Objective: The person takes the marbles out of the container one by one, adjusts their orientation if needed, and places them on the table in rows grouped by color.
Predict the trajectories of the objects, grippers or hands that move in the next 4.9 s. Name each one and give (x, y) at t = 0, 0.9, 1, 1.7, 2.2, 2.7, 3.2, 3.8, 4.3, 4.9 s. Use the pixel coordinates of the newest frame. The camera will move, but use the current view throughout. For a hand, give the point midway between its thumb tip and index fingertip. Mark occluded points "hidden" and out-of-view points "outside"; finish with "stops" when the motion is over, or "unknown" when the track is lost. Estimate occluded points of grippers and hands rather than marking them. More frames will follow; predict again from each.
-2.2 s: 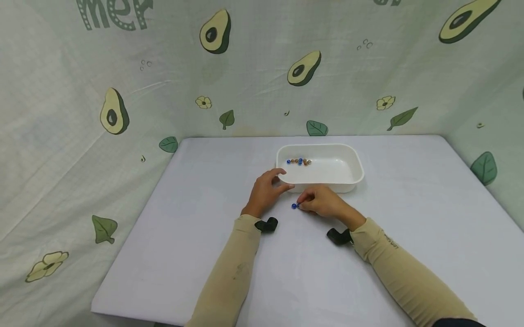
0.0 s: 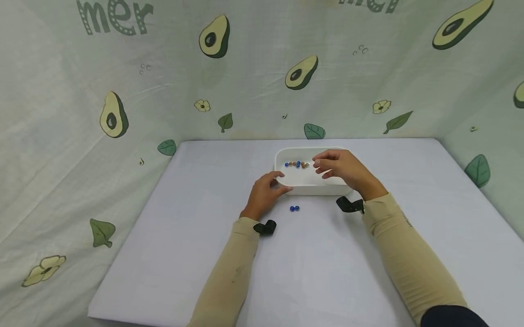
right hand: (317, 162) (311, 150) (309, 150) (303, 151) (304, 159) (302, 164) (300, 166) (297, 169) (297, 168) (300, 156)

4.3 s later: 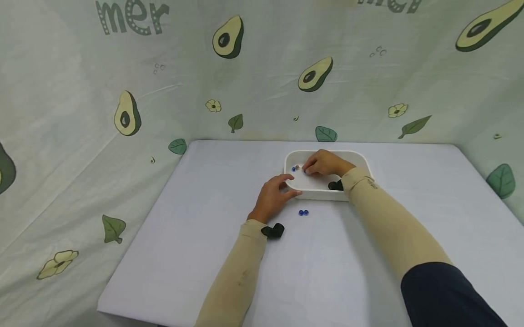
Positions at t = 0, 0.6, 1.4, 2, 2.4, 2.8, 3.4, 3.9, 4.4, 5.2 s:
blue marble: (305, 171) (309, 160) (320, 154) (325, 150) (329, 151) (333, 156) (335, 165) (335, 172) (333, 184) (318, 202)
right hand: (308, 171) (311, 158) (323, 151) (329, 147) (333, 149) (336, 154) (338, 166) (340, 173) (337, 185) (322, 204)

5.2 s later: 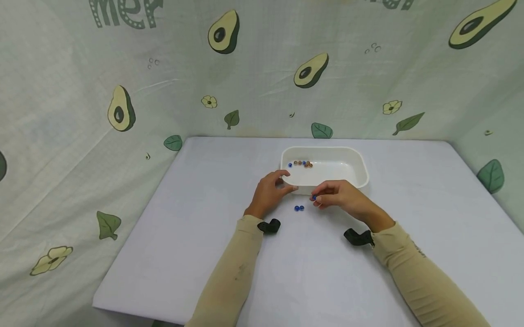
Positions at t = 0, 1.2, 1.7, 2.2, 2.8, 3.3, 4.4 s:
blue marble: (314, 198) (312, 206) (310, 206) stops
right hand: (318, 199) (314, 208) stops

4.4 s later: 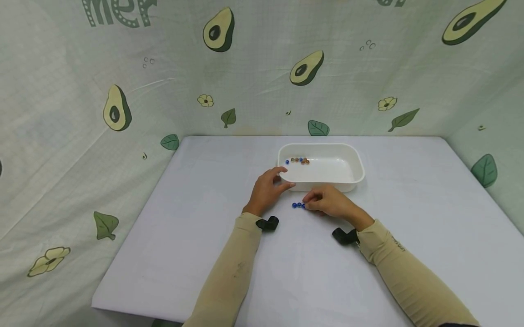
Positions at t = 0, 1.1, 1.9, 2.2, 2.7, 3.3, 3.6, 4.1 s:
right hand: (308, 207) (308, 206) (312, 201) (315, 195) (321, 171) (322, 154) (318, 149) (312, 146)

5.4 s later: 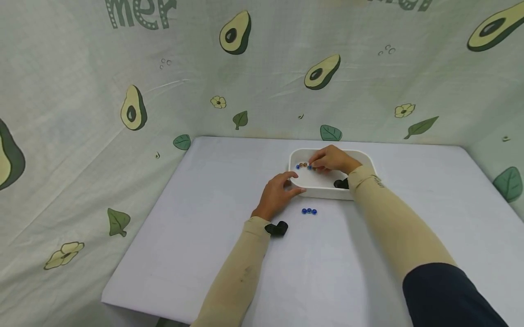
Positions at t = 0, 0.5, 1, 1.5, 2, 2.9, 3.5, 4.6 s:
blue marble: (310, 167) (307, 171) (308, 179) hidden hidden hidden (313, 180) (310, 177)
right hand: (314, 165) (311, 169) (311, 173) (314, 181) (316, 188) (319, 194) (318, 181) (315, 179)

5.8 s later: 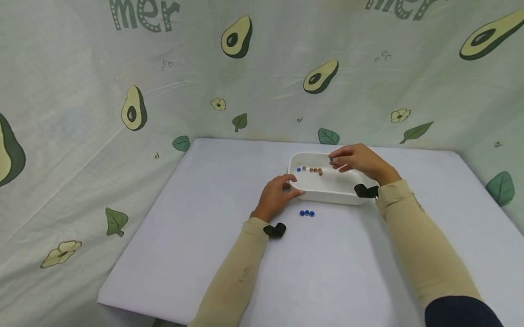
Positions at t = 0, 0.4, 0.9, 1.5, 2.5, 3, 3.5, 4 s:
blue marble: (332, 161) (339, 161) (341, 174) (341, 178) (338, 193) (327, 205) (322, 211) (318, 213)
right hand: (335, 158) (343, 160) (345, 173) (347, 179) (344, 196) (333, 208) (324, 213) (322, 216)

